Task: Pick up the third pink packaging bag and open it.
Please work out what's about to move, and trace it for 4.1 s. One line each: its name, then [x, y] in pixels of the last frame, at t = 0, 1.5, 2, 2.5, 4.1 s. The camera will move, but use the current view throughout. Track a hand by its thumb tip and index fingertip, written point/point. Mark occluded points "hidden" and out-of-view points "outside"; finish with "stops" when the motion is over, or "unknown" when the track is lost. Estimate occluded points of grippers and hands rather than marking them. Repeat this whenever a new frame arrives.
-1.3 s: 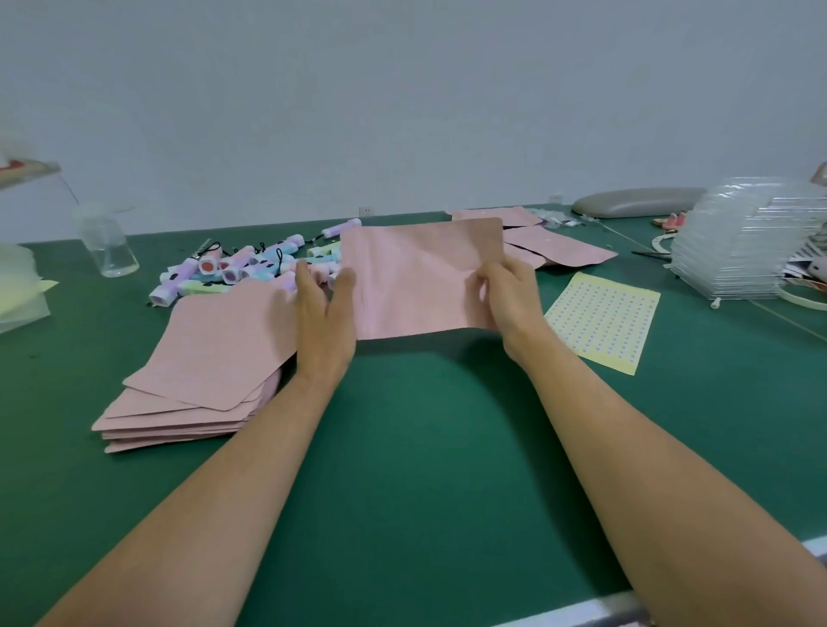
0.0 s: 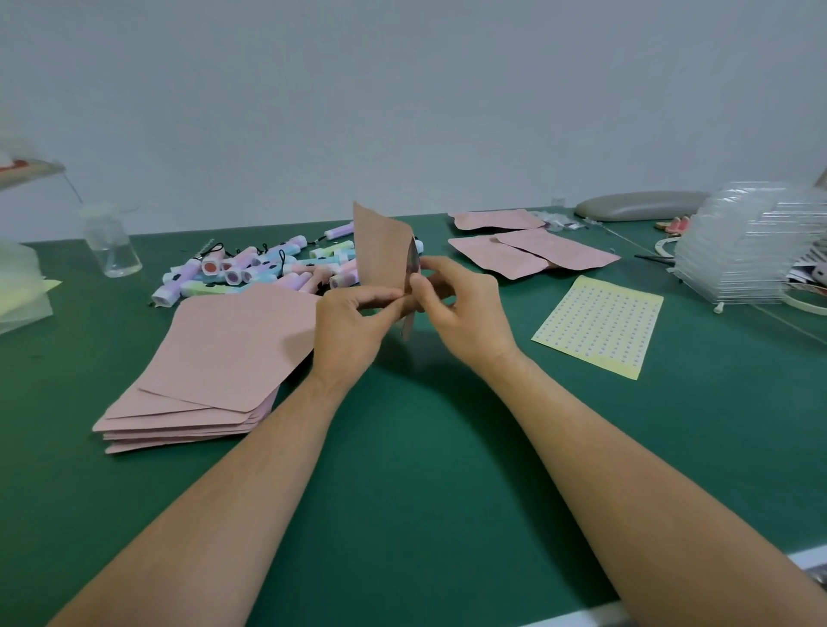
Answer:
pink packaging bag: [385, 253] [417, 274] [393, 267] [393, 259] [438, 263]
left hand: [414, 300]/[412, 291] [398, 317]/[396, 273] [360, 310]/[372, 270] [366, 304]/[382, 271] [415, 318]/[408, 254]
right hand: [418, 277]/[414, 273] [416, 302]/[434, 325] [432, 301]/[442, 319] [441, 309]/[443, 319] [425, 293]/[417, 278]

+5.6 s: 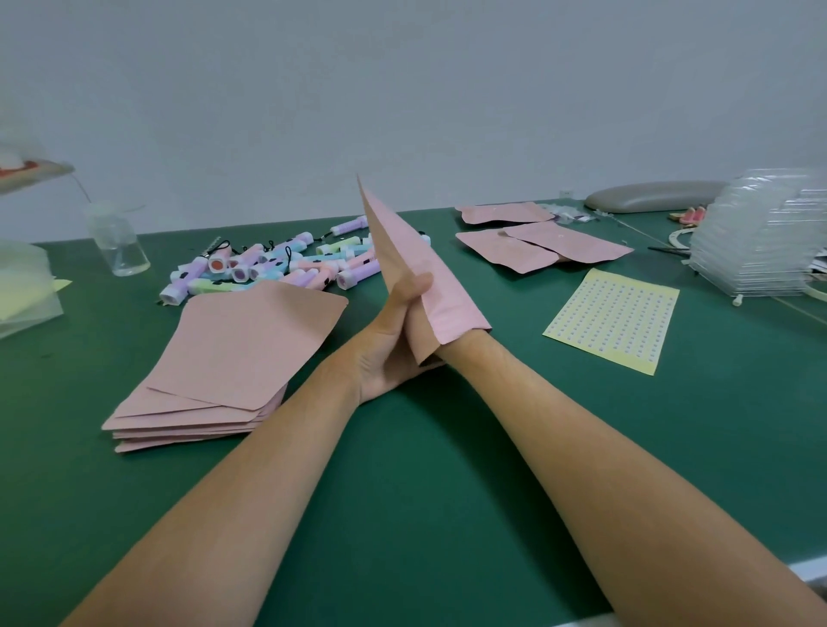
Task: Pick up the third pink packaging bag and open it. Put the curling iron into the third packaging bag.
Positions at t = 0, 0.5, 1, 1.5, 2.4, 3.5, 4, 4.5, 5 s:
pink packaging bag: hidden hidden [325, 269] [313, 266] [323, 264] [354, 270] [351, 271] [354, 268] [364, 272]
small purple curling iron: hidden hidden hidden hidden [405, 290] [472, 291] [449, 293] [461, 294] [466, 241]

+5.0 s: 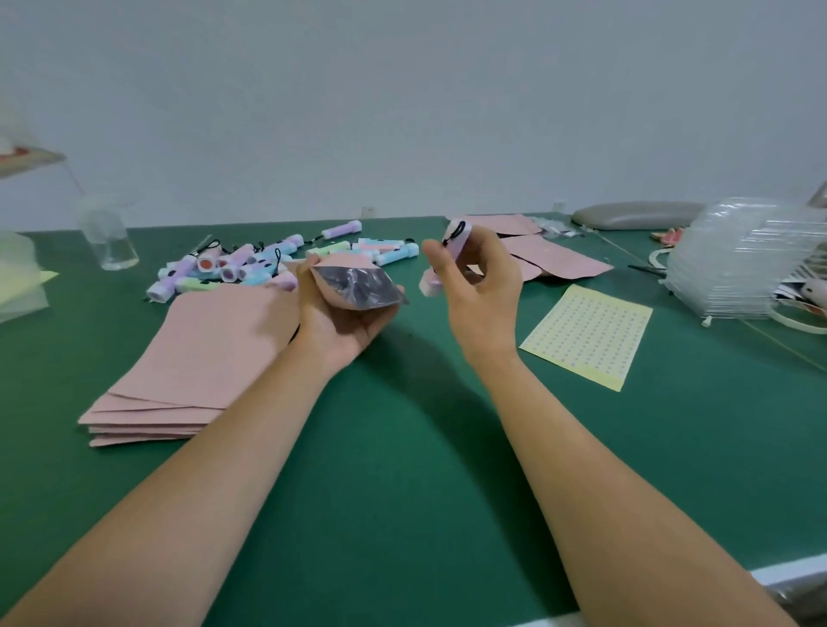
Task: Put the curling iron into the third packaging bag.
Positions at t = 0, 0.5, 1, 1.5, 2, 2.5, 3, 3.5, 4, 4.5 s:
pink packaging bag: [349, 279] [343, 281] [345, 283] [347, 285] [349, 282] [352, 282] [355, 281] [353, 280] [356, 279] [367, 282]
small purple curling iron: [446, 256] [391, 297] [385, 299] [379, 300] [374, 301] [372, 294] [372, 281] [377, 280] [385, 281] [390, 295]
left hand: [312, 255]/[370, 270] [333, 269]/[378, 268] unknown
right hand: [430, 245]/[444, 252] [380, 302]/[397, 288] unknown

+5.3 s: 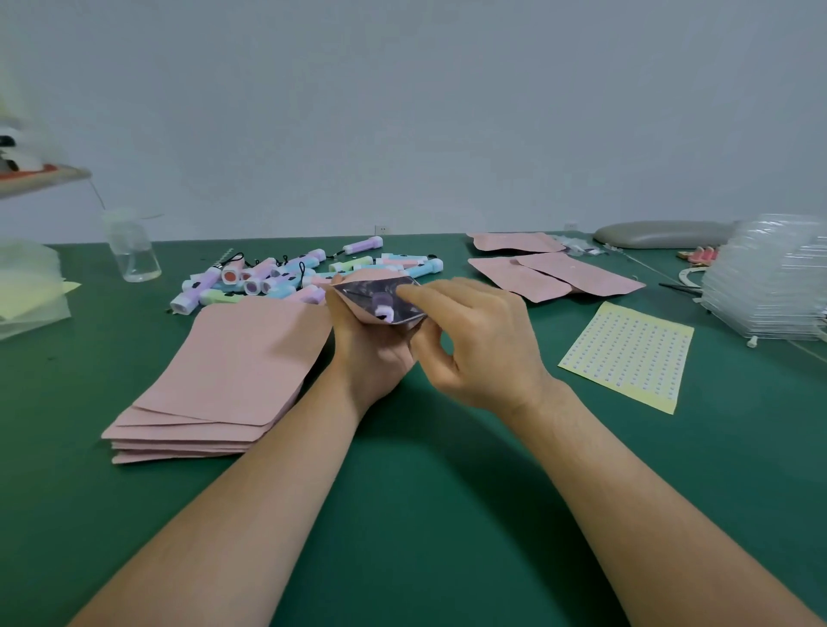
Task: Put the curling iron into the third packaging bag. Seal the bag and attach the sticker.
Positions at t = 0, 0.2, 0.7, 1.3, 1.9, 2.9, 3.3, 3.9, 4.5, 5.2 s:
pink packaging bag: [375, 293] [379, 291] [380, 293] [383, 294] [381, 293] [461, 325] [489, 343] [458, 370] [455, 386] [451, 393]
left hand: [347, 277]/[411, 280] [368, 297]/[406, 305] [390, 308]/[409, 316] [359, 281]/[424, 285] [363, 283]/[425, 293] [400, 275]/[409, 297] [453, 328]/[450, 316] [425, 301]/[431, 315] [441, 310]/[443, 315] [450, 317]/[442, 310]
right hand: [437, 318]/[408, 289] [403, 352]/[380, 318] [388, 354]/[395, 314] [446, 282]/[440, 297] [452, 315]/[443, 297] [531, 264]/[530, 294] [550, 273]/[543, 294] [490, 300]/[486, 321] [469, 313]/[479, 299] [456, 319]/[479, 281]

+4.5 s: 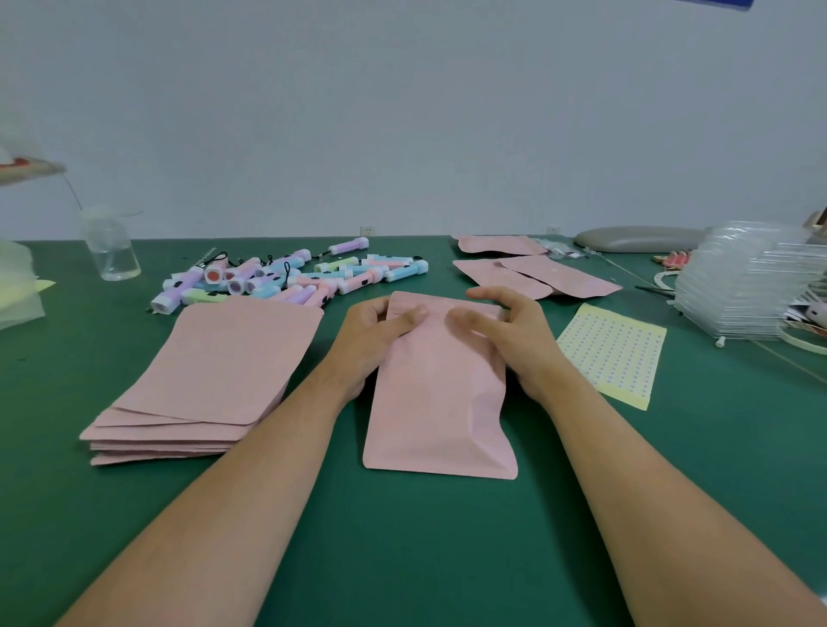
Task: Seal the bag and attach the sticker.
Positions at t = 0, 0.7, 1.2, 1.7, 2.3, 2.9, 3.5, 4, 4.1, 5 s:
pink packaging bag: [439, 385] [436, 392] [446, 375] [426, 348] [393, 319] stops
yellow sticker sheet: [610, 353] [610, 353] [610, 353] [515, 350] [509, 337] [520, 326] [533, 324] [535, 321] [537, 321] [532, 329]
left hand: [426, 311]/[428, 315] [435, 317]/[426, 310] [420, 296]/[399, 339] [383, 279]/[376, 313] [338, 275]/[362, 276] stops
right hand: [453, 313]/[463, 299] [441, 319]/[463, 282] [541, 299]/[574, 307] [527, 322]/[510, 283] [480, 340]/[479, 319] [466, 350]/[463, 342] [480, 334]/[472, 331] [476, 345]/[475, 345] [475, 346]/[474, 347] [471, 346]/[479, 351]

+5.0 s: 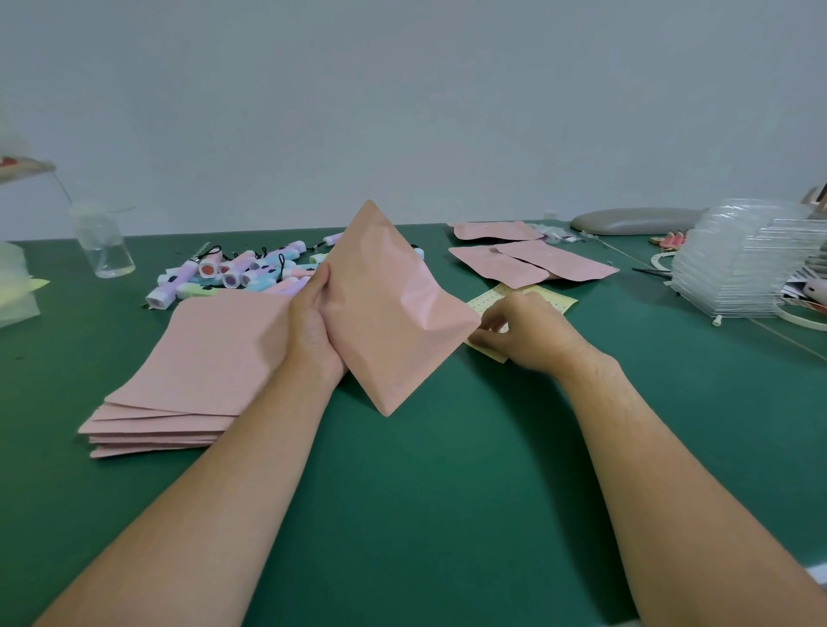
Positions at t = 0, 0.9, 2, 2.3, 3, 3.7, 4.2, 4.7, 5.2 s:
pink packaging bag: [389, 306] [391, 307] [392, 308] [397, 316] [428, 343] [402, 311] [395, 279] [511, 208] [501, 244]
small round sticker: hidden hidden hidden hidden hidden [390, 288] [380, 261] hidden hidden
left hand: [336, 263]/[354, 263] [338, 265]/[356, 264] [340, 265]/[360, 264] [346, 264]/[362, 268] [384, 285]/[387, 295] [354, 280]/[358, 281] [336, 263]/[350, 269] [388, 280]/[374, 267] [393, 283]/[370, 266]
right hand: [468, 332]/[476, 337] [476, 330]/[476, 331] [483, 325]/[482, 337] [488, 300]/[484, 309] [433, 309]/[438, 319] [447, 282]/[444, 277] [451, 288]/[453, 305] [550, 220]/[540, 226] [515, 269]/[506, 271]

